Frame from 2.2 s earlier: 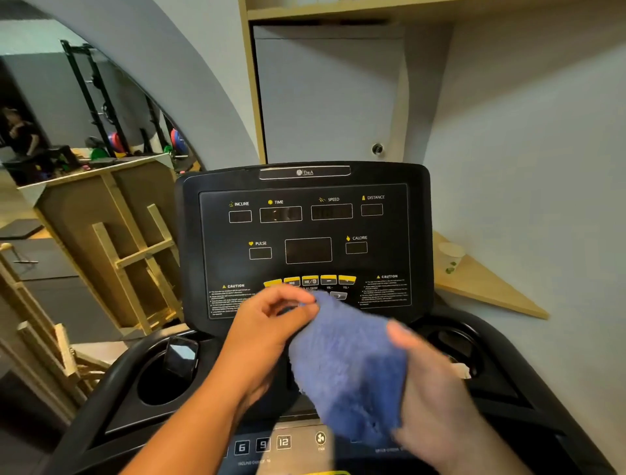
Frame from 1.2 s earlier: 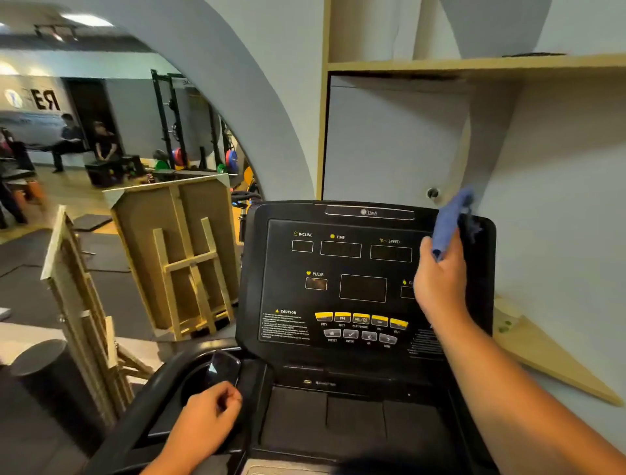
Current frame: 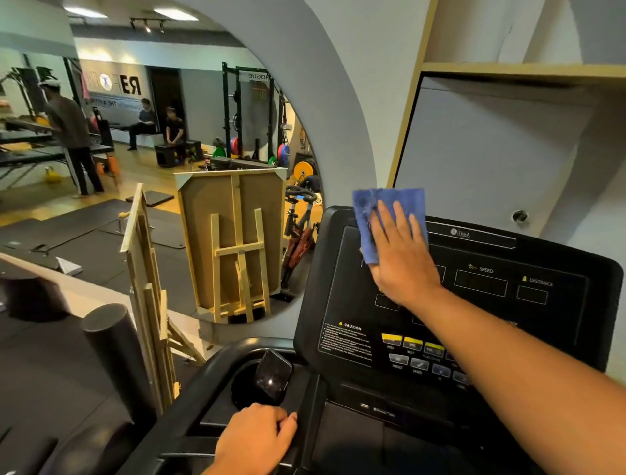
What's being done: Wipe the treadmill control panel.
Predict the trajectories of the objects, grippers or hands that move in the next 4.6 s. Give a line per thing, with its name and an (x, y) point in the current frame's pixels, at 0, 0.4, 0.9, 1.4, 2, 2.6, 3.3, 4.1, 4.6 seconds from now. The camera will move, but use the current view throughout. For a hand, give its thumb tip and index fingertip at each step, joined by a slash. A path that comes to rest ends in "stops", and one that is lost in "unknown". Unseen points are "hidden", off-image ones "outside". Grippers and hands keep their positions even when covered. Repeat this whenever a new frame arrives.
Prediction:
blue cleaning rag: (388, 217) (326, 293) (323, 271) (359, 293) (371, 299) (394, 370) (381, 369) (481, 361) (434, 352)
right hand: (369, 256)/(376, 210) (332, 337)/(308, 303) (320, 316)/(302, 279) (380, 330)/(350, 293) (390, 332)/(364, 294) (416, 409)/(381, 376) (388, 403)/(366, 384) (496, 403)/(463, 355) (448, 389)/(419, 351)

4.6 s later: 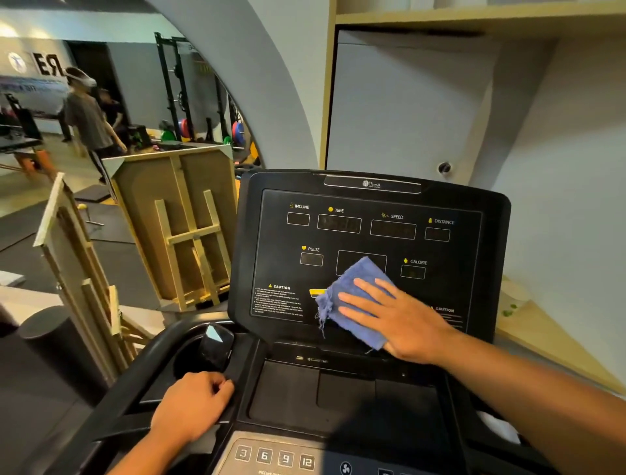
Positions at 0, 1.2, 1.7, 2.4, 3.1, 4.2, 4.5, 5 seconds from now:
blue cleaning rag: (359, 300) (498, 198) (486, 227) (437, 351) (295, 321) (481, 309) (490, 213) (446, 317)
left hand: (231, 377)/(224, 402) (237, 376)/(233, 389) (236, 377)/(233, 394) (232, 381)/(232, 394) (230, 379)/(222, 404) (234, 381)/(230, 400) (236, 381)/(237, 393) (236, 380)/(236, 393)
right hand: (374, 331)/(345, 301) (467, 229)/(484, 191) (466, 260)/(479, 221) (452, 382)/(421, 343) (314, 352)/(288, 330) (451, 335)/(475, 302) (463, 235)/(485, 206) (429, 351)/(432, 309)

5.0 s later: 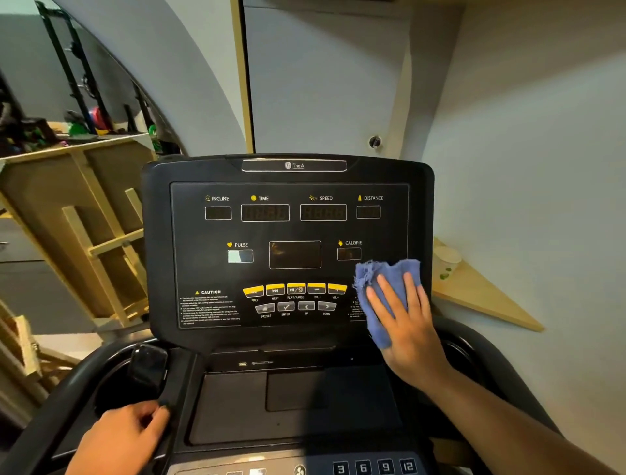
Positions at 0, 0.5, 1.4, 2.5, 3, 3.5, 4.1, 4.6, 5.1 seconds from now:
blue cleaning rag: (386, 294) (406, 222) (460, 449) outside (287, 472) outside outside outside outside
left hand: (171, 404)/(172, 419) (167, 408)/(172, 424) outside/(148, 449) outside outside outside outside outside outside
right hand: (374, 330)/(372, 288) (384, 255)/(400, 214) (525, 456)/outside outside/(419, 473) outside/(265, 453) outside outside outside outside

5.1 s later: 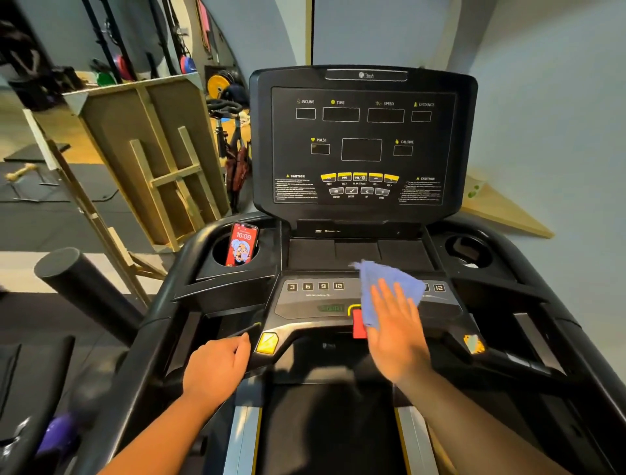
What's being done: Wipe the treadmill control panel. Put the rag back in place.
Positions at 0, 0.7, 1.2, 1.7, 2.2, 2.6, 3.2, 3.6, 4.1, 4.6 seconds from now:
blue cleaning rag: (389, 289) (401, 278) (402, 295) (325, 296) (338, 353) (377, 269) (371, 299) (367, 318) (456, 283) (538, 220)
left hand: (241, 334)/(239, 366) (241, 335)/(239, 366) (241, 334)/(239, 364) (246, 332)/(248, 346) (353, 306)/(355, 299) (355, 252)/(363, 248) (340, 282)/(357, 278) (342, 304)/(346, 285) (428, 261)/(436, 249) (514, 204)/(521, 200)
right hand: (368, 322)/(374, 286) (373, 307)/(385, 274) (402, 334)/(393, 303) (308, 333)/(302, 299) (328, 309)/(322, 323) (430, 232)/(385, 245) (409, 303)/(389, 289) (388, 322)/(387, 301) (485, 294)/(501, 281) (563, 232)/(565, 223)

